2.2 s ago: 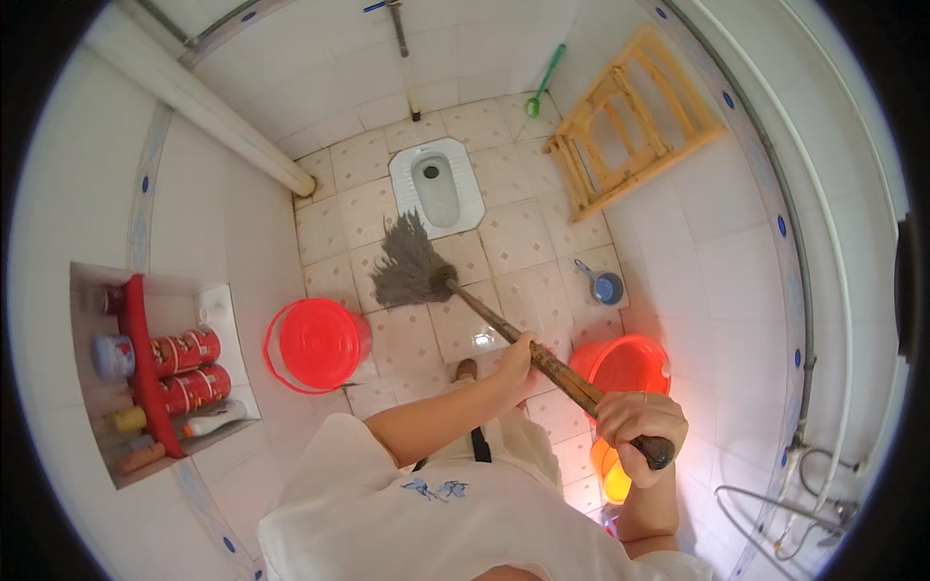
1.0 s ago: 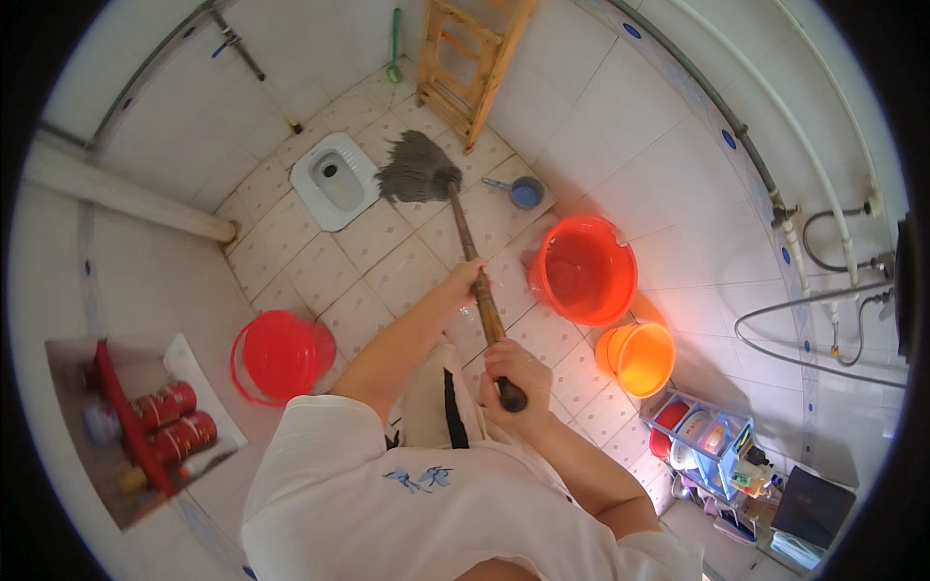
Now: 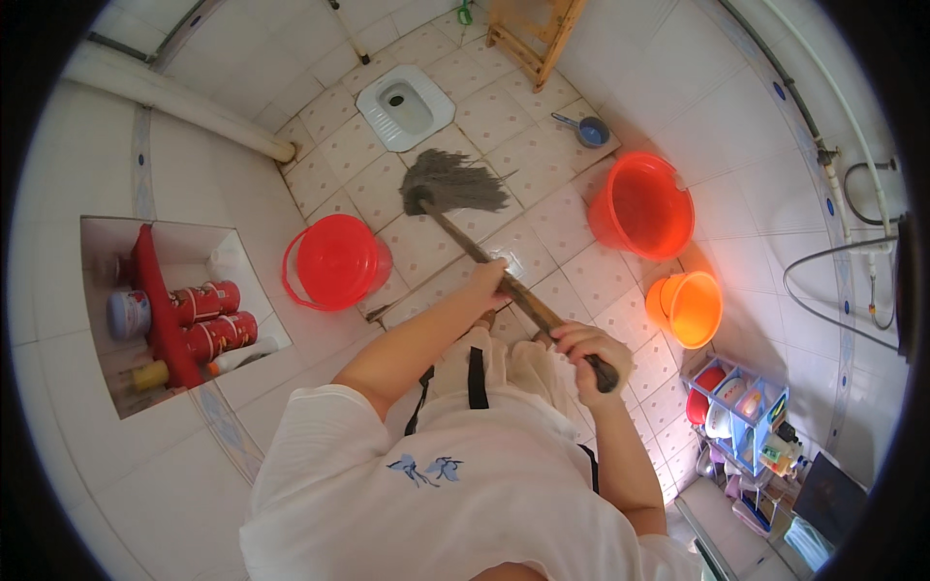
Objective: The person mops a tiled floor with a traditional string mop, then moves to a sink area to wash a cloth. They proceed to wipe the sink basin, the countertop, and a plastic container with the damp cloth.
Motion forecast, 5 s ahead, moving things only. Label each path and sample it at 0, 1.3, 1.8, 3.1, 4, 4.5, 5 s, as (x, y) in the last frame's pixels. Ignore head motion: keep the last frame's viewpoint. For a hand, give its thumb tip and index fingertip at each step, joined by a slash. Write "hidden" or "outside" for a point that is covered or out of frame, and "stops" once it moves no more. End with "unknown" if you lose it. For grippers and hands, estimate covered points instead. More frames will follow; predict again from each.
gray string mop with wooden handle: (471, 248) (628, 395) (701, 398) (703, 433) (740, 437) (730, 482) (708, 538)
left hand: (508, 260)/(508, 265) (614, 385)/(609, 389) (676, 388)/(672, 386) (671, 427)/(668, 422) (713, 432)/(710, 430) (701, 472)/(697, 470) (684, 526)/(681, 526)
right hand: (578, 354)/(575, 356) (634, 509)/(639, 510) (684, 492)/(693, 494) (700, 517)/(704, 513) (724, 501)/(728, 498) (728, 540)/(730, 539) outside

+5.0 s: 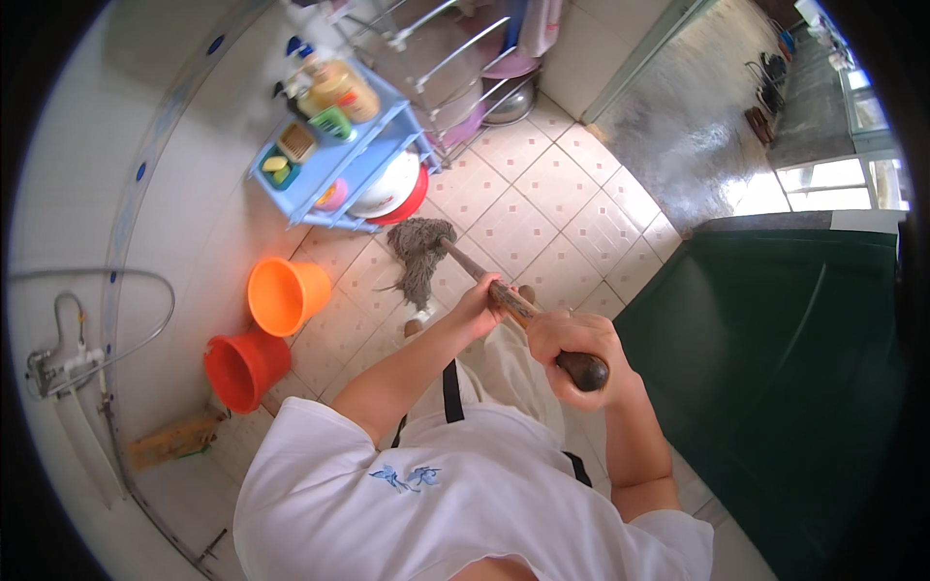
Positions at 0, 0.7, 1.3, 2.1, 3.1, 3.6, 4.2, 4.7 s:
gray string mop with wooden handle: (469, 266) (607, 182) (443, 349) (352, 507) (392, 369) (378, 404) (337, 549) (346, 572)
left hand: (497, 273)/(497, 279) (597, 212)/(593, 220) (487, 327)/(488, 329) (365, 473)/(370, 472) (445, 320)/(458, 324) (426, 362)/(430, 369) (355, 511)/(361, 511) (348, 541)/(352, 533)
right hand: (557, 368)/(553, 363) (593, 286)/(604, 283) (484, 461)/(479, 458) (355, 514)/(344, 518) (443, 458)/(418, 452) (361, 507)/(363, 503) outside outside

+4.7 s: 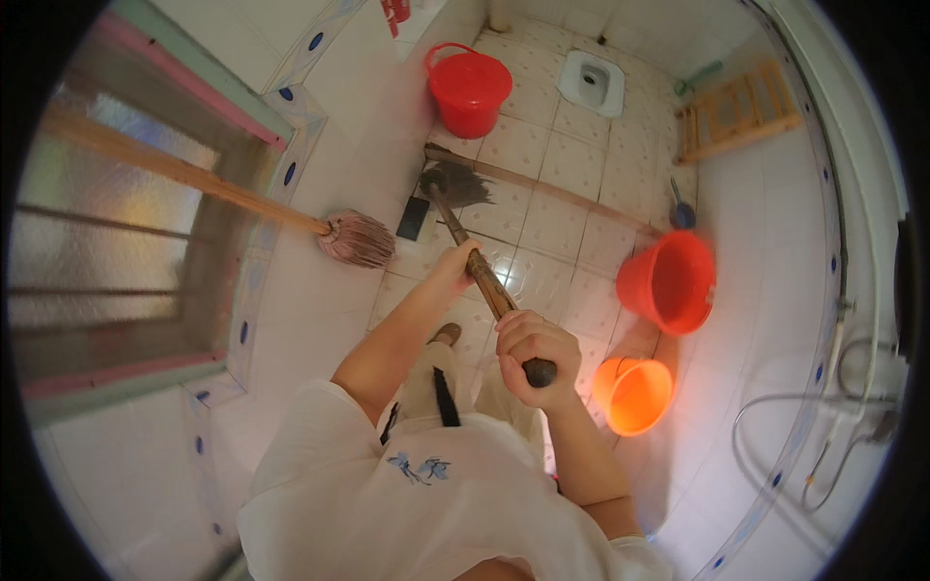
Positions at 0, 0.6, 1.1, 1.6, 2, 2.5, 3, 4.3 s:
gray string mop with wooden handle: (458, 234) (500, 266) (412, 411) (370, 520) (394, 541) (446, 465) (577, 352) outside
left hand: (479, 239)/(478, 249) (510, 271)/(513, 280) (438, 385)/(447, 390) (394, 481)/(406, 480) (409, 507)/(412, 505) (462, 427)/(474, 424) (599, 325)/(604, 336) (416, 567)/(421, 569)
right hand: (497, 353)/(510, 359) (531, 383)/(542, 383) (441, 519)/(443, 522) (412, 574)/(404, 579) (398, 547)/(393, 548) (490, 427)/(496, 434) (696, 383)/(697, 390) outside

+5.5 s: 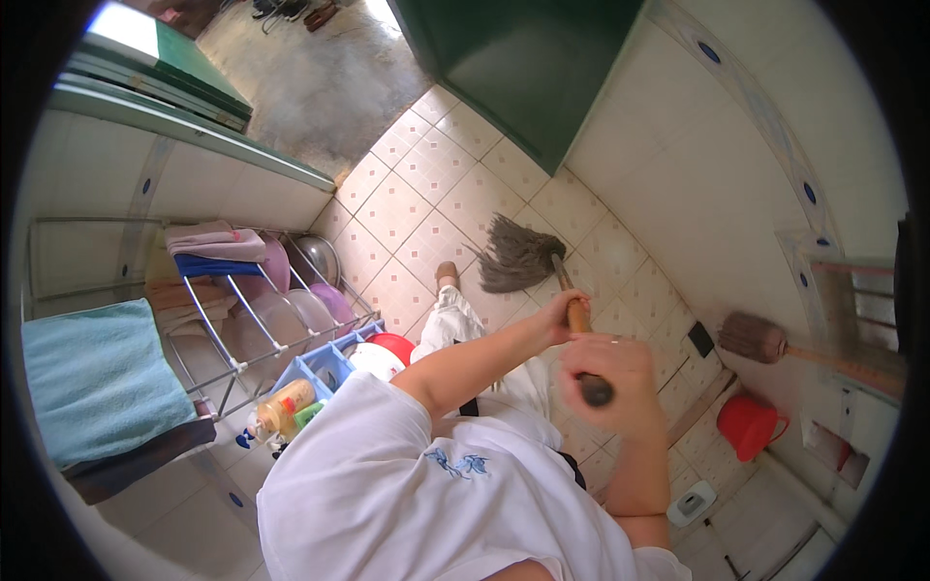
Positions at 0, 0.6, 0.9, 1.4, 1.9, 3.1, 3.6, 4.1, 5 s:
gray string mop with wooden handle: (565, 282) (370, 133) (308, 135) (293, 135) (331, 144) (233, 38) (239, 12) outside (191, 48)
left hand: (582, 292)/(577, 298) (416, 151)/(410, 164) (353, 144)/(350, 153) (337, 140)/(340, 137) (356, 175)/(358, 171) (258, 48)/(259, 49) (266, 16)/(268, 16) outside (216, 51)/(217, 52)
right hand: (571, 371)/(579, 371) (314, 200)/(312, 190) (284, 181)/(282, 171) (308, 55)/(314, 61) (293, 83)/(299, 84) (238, 6)/(238, 2) outside outside (171, 43)/(171, 41)

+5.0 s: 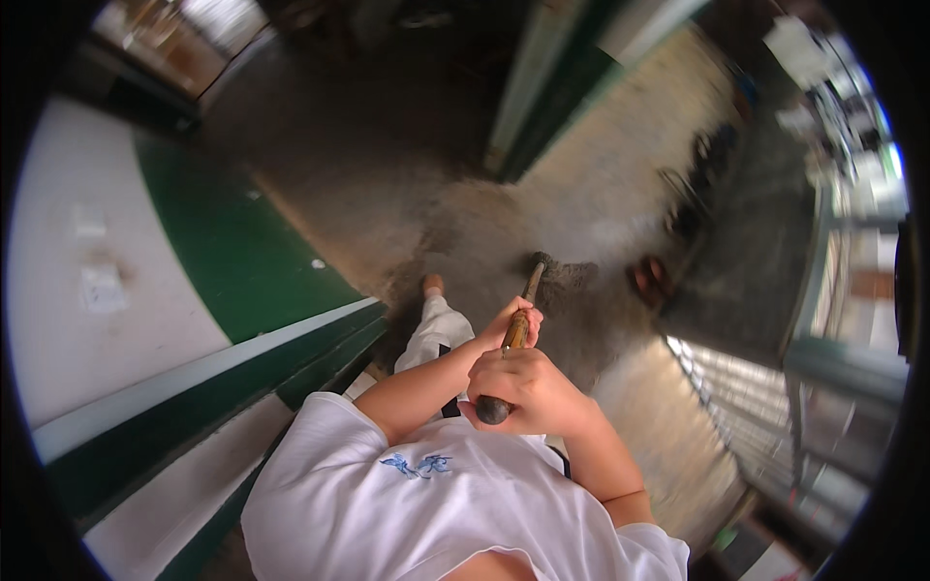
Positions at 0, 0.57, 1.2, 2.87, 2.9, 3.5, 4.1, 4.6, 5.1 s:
gray string mop with wooden handle: (529, 295) (278, 133) (294, 127) (158, 49) (157, 44) (151, 26) (152, 76) (168, 95) (186, 180)
left hand: (530, 302)/(521, 312) (361, 191)/(359, 198) (400, 185)/(400, 189) (264, 94)/(268, 94) (261, 83)/(265, 83) (230, 33)/(233, 33) (255, 109)/(258, 108) (307, 175)/(310, 167) (291, 252)/(279, 245)
right hand: (466, 408)/(480, 399) (341, 261)/(342, 247) (435, 142)/(436, 143) (222, 17)/(220, 14) (220, 11)/(219, 8) (215, 2)/outside (221, 44)/(218, 39) (268, 73)/(255, 67) (160, 232)/(133, 256)

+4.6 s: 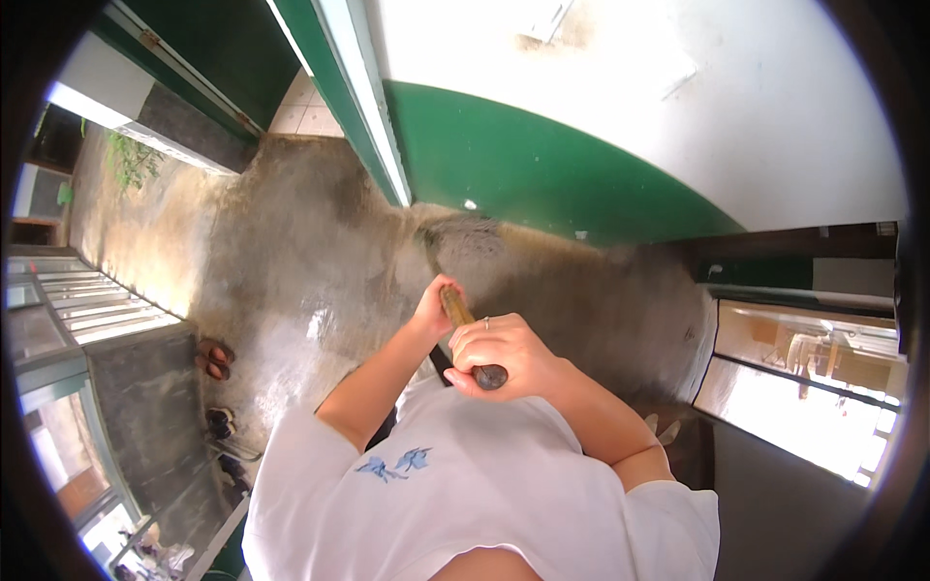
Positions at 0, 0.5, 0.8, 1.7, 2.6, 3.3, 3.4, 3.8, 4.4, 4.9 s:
gray string mop with wooden handle: (440, 276) (466, 191) (430, 161) (255, 198) hidden hidden hidden hidden hidden hidden
left hand: (451, 279)/(453, 288) (442, 201)/(456, 200) (411, 172)/(431, 168) (282, 293)/(294, 288) (125, 311)/(125, 305) (74, 204)/(73, 199) (77, 214)/(78, 211) (71, 246)/(69, 256) (58, 167)/(60, 161) (59, 202)/(57, 209)
right hand: (457, 368)/(476, 370) (483, 118)/(508, 71) (524, 79)/(551, 18) (218, 259)/(254, 271) (79, 229)/(75, 236) (83, 149)/(79, 151) (75, 148)/(72, 151) (46, 175)/(46, 167) (65, 133)/(64, 137) (47, 151)/(46, 152)

